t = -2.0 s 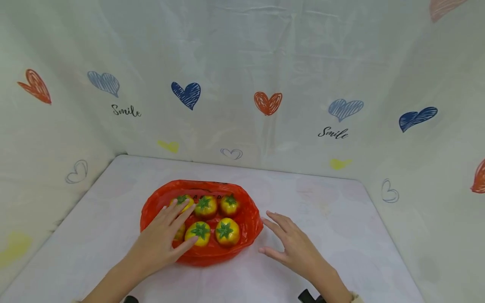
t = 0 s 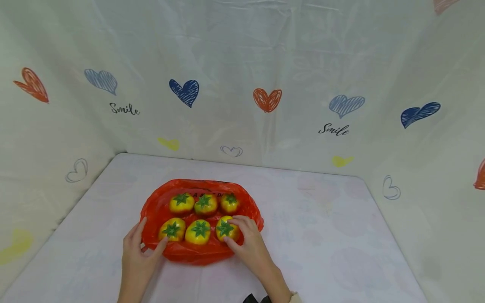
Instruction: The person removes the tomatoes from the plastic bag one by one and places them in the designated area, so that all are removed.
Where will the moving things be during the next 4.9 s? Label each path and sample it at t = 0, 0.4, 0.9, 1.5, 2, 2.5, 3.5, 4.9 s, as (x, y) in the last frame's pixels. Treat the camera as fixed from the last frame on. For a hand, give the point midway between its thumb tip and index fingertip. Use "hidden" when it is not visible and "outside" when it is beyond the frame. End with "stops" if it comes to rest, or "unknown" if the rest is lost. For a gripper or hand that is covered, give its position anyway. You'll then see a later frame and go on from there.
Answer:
yellow-red tomato: (227, 229) (227, 230) (226, 228) (225, 229) (226, 227) (232, 226) (266, 217) (279, 216)
right hand: (223, 233) (224, 233) (223, 231) (222, 232) (222, 230) (228, 230) (264, 221) (278, 217)

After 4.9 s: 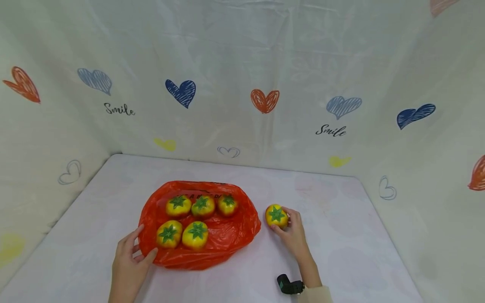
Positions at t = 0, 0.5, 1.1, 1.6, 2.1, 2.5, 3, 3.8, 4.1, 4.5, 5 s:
right hand: (276, 218) (277, 219) (278, 219) (279, 219) (280, 230) (274, 244) (260, 244) (217, 238) (207, 234) (202, 234) (197, 235)

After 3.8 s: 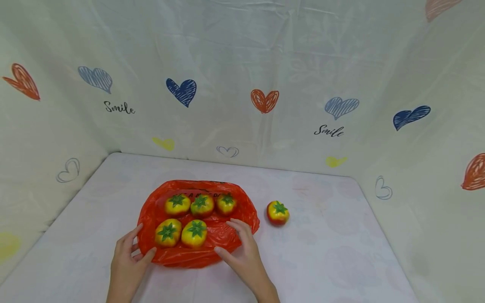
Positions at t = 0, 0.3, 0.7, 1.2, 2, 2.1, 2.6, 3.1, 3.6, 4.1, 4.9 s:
yellow-red tomato: (194, 234) (194, 234) (194, 234) (194, 234) (195, 233) (195, 233) (195, 233) (195, 234) (197, 234) (197, 234) (215, 233)
right hand: (217, 235) (207, 232) (202, 232) (196, 234) (193, 233) (193, 233) (193, 235) (192, 236) (194, 235) (195, 234) (214, 233)

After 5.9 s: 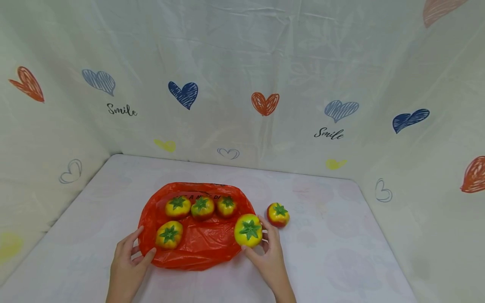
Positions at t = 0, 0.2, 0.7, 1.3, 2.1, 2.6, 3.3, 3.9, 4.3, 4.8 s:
yellow-red tomato: (248, 231) (253, 230) (271, 228) (292, 230) (302, 233) (303, 231) (300, 228) stops
right hand: (247, 231) (251, 230) (270, 230) (294, 230) (307, 236) stops

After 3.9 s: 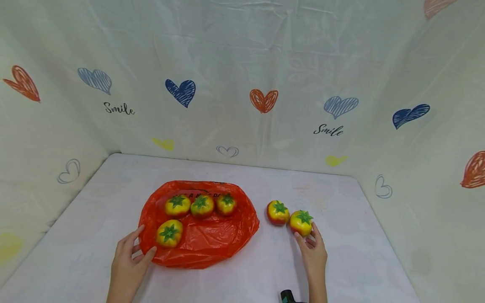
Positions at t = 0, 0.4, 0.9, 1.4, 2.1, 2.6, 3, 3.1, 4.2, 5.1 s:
right hand: (306, 229) (306, 229) (307, 229) (310, 230) (311, 230) (310, 227) (299, 226) (296, 226) (237, 233) (189, 244)

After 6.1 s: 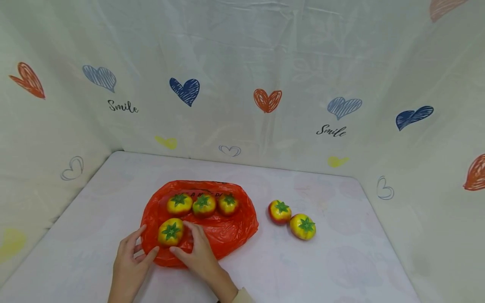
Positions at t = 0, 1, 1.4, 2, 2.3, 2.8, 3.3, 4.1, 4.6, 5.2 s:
yellow-red tomato: (171, 232) (171, 232) (171, 232) (171, 232) (171, 233) (172, 237) (176, 241) (192, 241) (203, 238) (221, 235)
right hand: (172, 236) (170, 233) (169, 233) (168, 234) (168, 235) (169, 239) (172, 243) (190, 244) (200, 238) (219, 235)

